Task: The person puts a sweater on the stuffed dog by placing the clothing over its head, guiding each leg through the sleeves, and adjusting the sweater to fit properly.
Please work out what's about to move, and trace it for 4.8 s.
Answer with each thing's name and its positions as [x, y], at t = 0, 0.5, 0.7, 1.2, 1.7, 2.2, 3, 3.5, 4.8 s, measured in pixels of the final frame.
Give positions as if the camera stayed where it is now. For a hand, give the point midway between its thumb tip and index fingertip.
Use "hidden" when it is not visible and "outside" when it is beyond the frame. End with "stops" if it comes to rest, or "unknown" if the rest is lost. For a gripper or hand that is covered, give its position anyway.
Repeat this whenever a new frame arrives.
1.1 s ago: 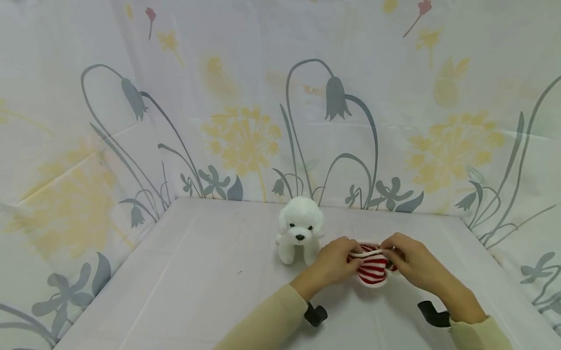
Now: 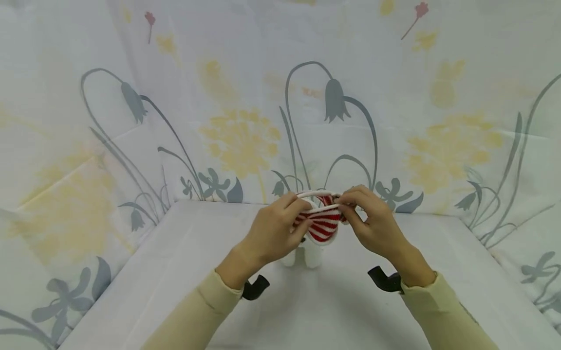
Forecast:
red and white striped sweater: [321, 218] [298, 201] [299, 202] [297, 202] [297, 202] [298, 202] [305, 205] [305, 211] [310, 229]
left hand: [313, 216] [292, 198] [293, 197] [295, 218] [295, 219] [298, 220] [292, 221] [290, 224] [296, 247]
right hand: [340, 210] [315, 194] [315, 196] [317, 200] [312, 218] [314, 219] [328, 220] [326, 227] [326, 249]

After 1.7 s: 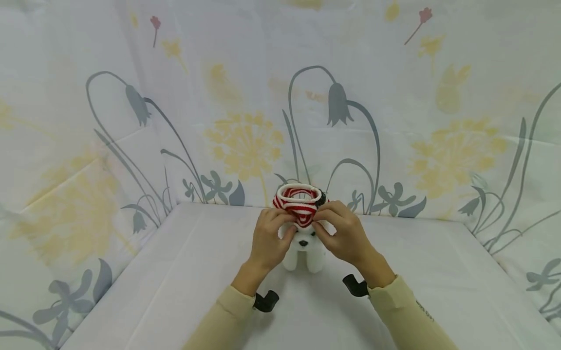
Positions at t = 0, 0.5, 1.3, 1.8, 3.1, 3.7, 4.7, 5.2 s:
white stuffed dog: [303, 239] [303, 239] [303, 239] [303, 239] [311, 248] [309, 243] stops
red and white striped sweater: [300, 205] [301, 205] [307, 208] [307, 214] [312, 233] [310, 224] stops
left hand: [298, 223] [300, 223] [294, 224] [292, 227] [298, 251] [299, 244] [300, 238] [306, 244]
right hand: [315, 222] [317, 223] [330, 224] [328, 230] [328, 253] [328, 241] [319, 240] [317, 236]

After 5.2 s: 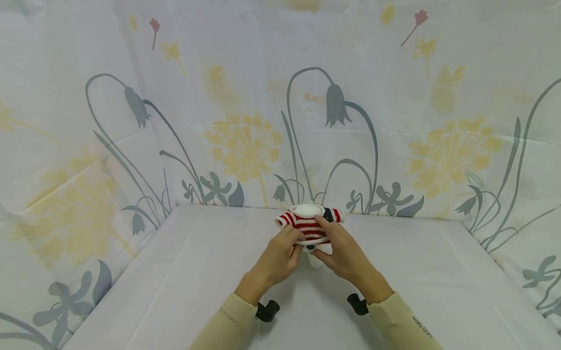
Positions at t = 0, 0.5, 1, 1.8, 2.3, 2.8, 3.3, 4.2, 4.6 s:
white stuffed dog: [309, 237] [310, 230] [307, 228] [307, 228] [307, 228] [308, 230] [306, 228] [303, 231] [298, 231]
red and white striped sweater: [309, 227] [311, 233] [309, 238] [308, 240] [308, 240] [310, 243] [311, 240] [308, 247] [305, 249]
left hand: [306, 243] [309, 247] [304, 234] [301, 241] [307, 242] [309, 246] [302, 233] [307, 224] [300, 230]
right hand: [316, 236] [320, 237] [315, 241] [316, 241] [315, 242] [316, 249] [324, 224] [321, 232] [316, 234]

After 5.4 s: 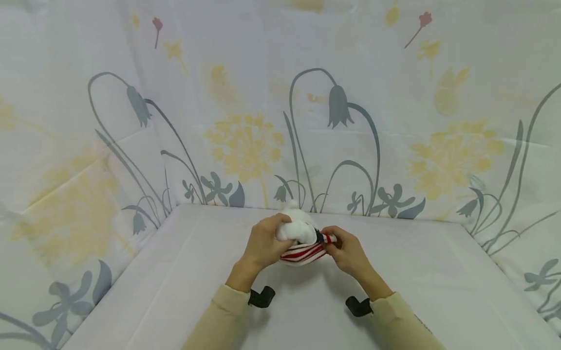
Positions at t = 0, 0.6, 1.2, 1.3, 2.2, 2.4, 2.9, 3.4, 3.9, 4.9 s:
white stuffed dog: [299, 233] [301, 235] [298, 238] [298, 239] [313, 239] [319, 238] [322, 237] [325, 236] stops
red and white striped sweater: [306, 251] [303, 258] [298, 257] [298, 258] [311, 260] [314, 257] [316, 252] [320, 252] [323, 251] [325, 256]
left hand: [293, 231] [297, 232] [293, 228] [295, 229] [314, 236] [314, 236] [310, 236] [308, 238] [310, 244] [323, 248]
right hand: [324, 239] [317, 240] [315, 242] [314, 245] [319, 238] [326, 233] [329, 232] [335, 230] [342, 224] [335, 225]

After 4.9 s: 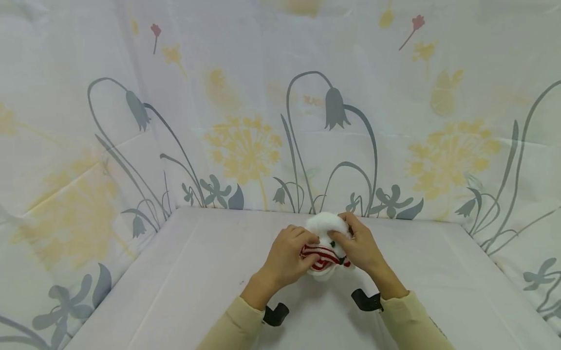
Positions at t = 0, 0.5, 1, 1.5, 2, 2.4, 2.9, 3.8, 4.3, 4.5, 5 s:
white stuffed dog: [326, 239] [333, 243] [337, 244] [337, 245] [337, 243] [325, 250] [325, 247] [331, 251] stops
red and white striped sweater: [323, 257] [329, 262] [332, 257] [333, 256] [336, 252] [324, 242] [327, 240] [325, 239] [323, 245] [323, 247] [326, 251]
left hand: [321, 248] [320, 259] [315, 242] [320, 244] [320, 244] [312, 235] [318, 239] [326, 247] [326, 252] [327, 256] [325, 258]
right hand: [333, 226] [344, 219] [354, 217] [354, 217] [357, 210] [332, 231] [322, 242] [325, 237] [322, 241] [324, 245] [323, 256]

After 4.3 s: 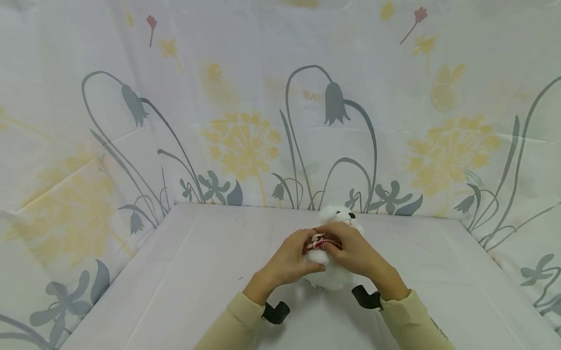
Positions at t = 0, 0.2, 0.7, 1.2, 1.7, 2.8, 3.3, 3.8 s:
white stuffed dog: [330, 248] [331, 248] [331, 248] [330, 248] [327, 253] [326, 258] stops
right hand: [321, 238] [323, 242] [322, 253] [327, 257] [329, 248] [330, 245] stops

